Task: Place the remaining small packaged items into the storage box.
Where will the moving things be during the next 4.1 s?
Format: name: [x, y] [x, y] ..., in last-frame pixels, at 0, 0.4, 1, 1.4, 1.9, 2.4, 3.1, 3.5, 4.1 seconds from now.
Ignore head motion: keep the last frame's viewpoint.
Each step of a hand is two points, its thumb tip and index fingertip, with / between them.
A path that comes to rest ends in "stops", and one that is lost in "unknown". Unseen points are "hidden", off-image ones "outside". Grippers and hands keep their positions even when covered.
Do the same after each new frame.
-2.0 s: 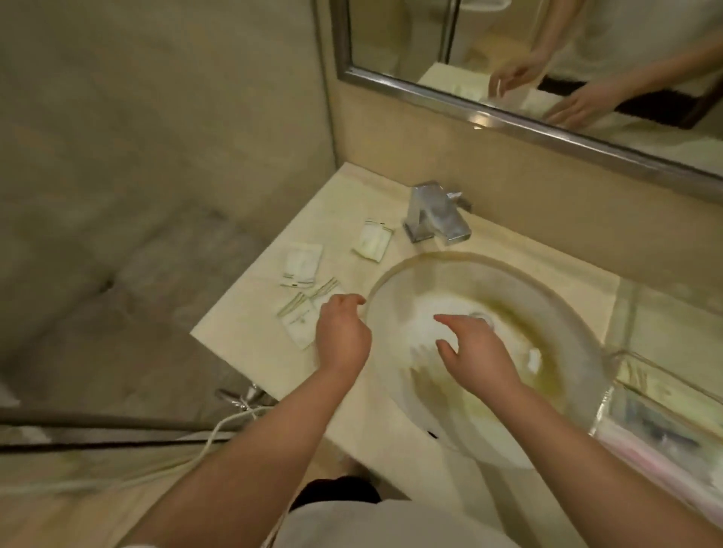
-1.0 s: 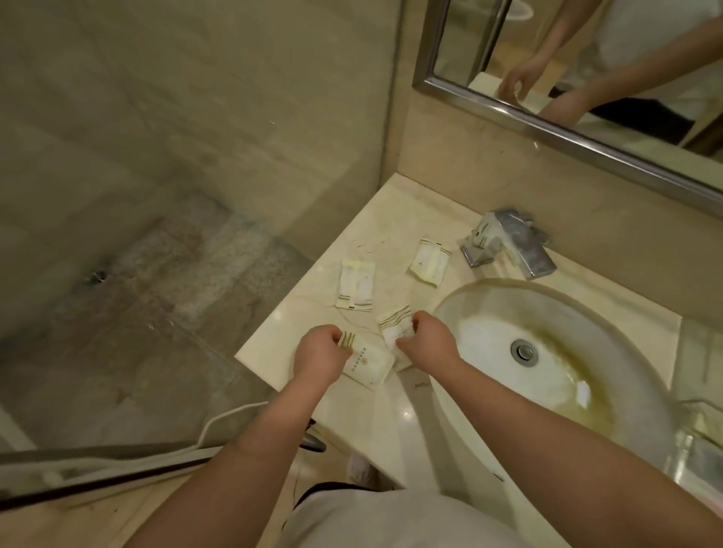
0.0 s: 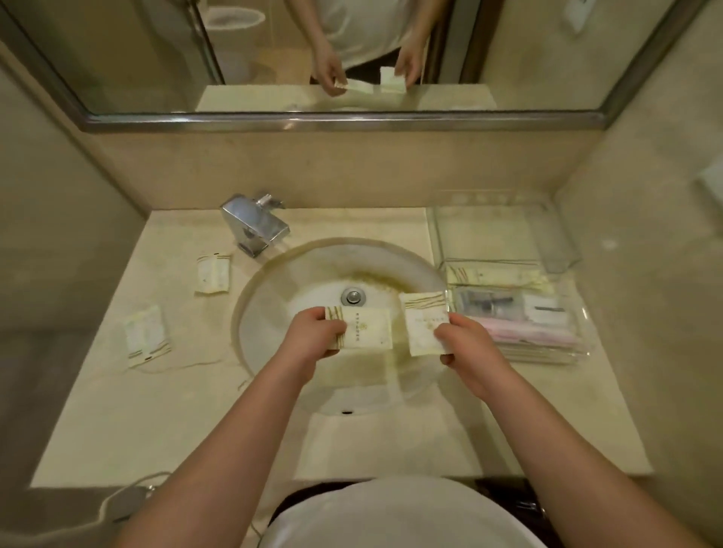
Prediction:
cream striped sachet: [361, 328] [428, 315] [462, 295] [478, 282] [487, 277] [486, 278] [491, 279] [489, 277] [482, 277]
cream striped sachet: [426, 323] [509, 317] [580, 319] [567, 300] [551, 294] [541, 284] [531, 283] [526, 280] [539, 285]
left hand: [340, 328]/[347, 323] [410, 314]/[413, 306] [447, 289]/[450, 285] [464, 289]/[463, 282] [472, 276]/[459, 272] [469, 278]/[453, 266] [484, 287]/[492, 273] [485, 290]/[492, 273] [299, 315]/[301, 293]
right hand: [440, 338]/[422, 324] [520, 343]/[503, 313] [577, 332]/[568, 312] [562, 317]/[573, 298] [572, 290]/[565, 300] [556, 285]/[567, 276] [536, 295]/[538, 275] [530, 296]/[525, 273] [373, 296]/[367, 273]

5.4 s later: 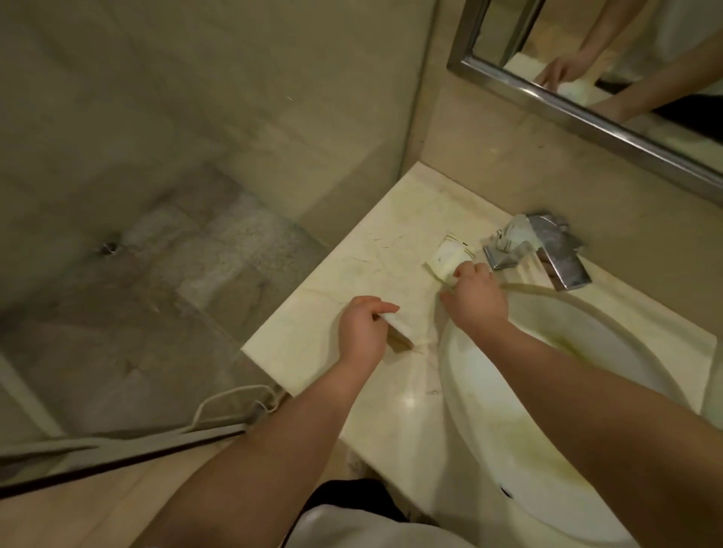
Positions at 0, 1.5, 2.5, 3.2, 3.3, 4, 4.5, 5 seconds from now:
cream striped sachet: [395, 328] [654, 410] outside outside outside outside outside outside
cream striped sachet: [448, 259] outside outside outside outside outside outside outside
left hand: [373, 323]/[395, 309] [575, 376]/[575, 346] outside outside outside outside outside outside/[717, 530]
right hand: [448, 291]/[461, 276] [702, 465]/[714, 446] outside outside outside outside outside outside

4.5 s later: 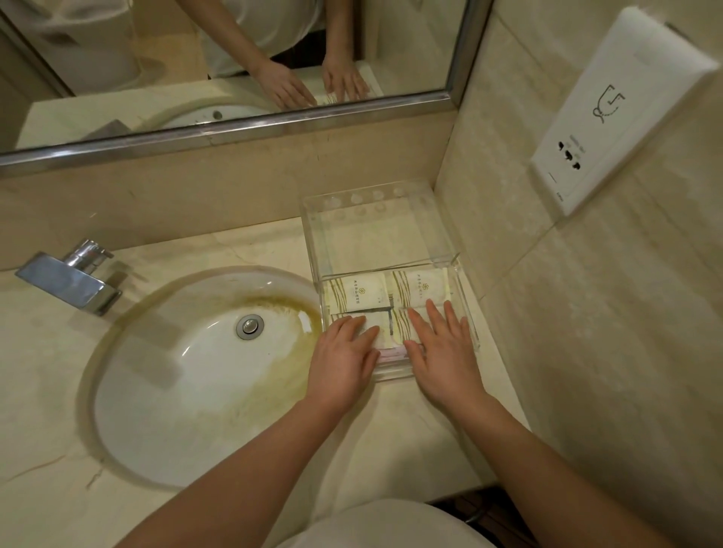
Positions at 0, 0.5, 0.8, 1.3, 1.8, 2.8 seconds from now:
cream striped sachet: [416, 323] [420, 306] stops
clear plastic drawer with toiletries: [395, 322] [395, 323] [397, 319] [395, 301] [385, 276] [376, 240]
left hand: [373, 350]/[372, 330] [326, 337]/[335, 360] [327, 340]/[339, 354] [332, 322]/[335, 317] [363, 320]/[332, 286] [347, 277]/[316, 273]
right hand: [411, 337]/[413, 304] [455, 325]/[472, 310] [456, 317]/[471, 302] [456, 293]/[468, 280] [434, 304]/[456, 256] [418, 269]/[458, 238]

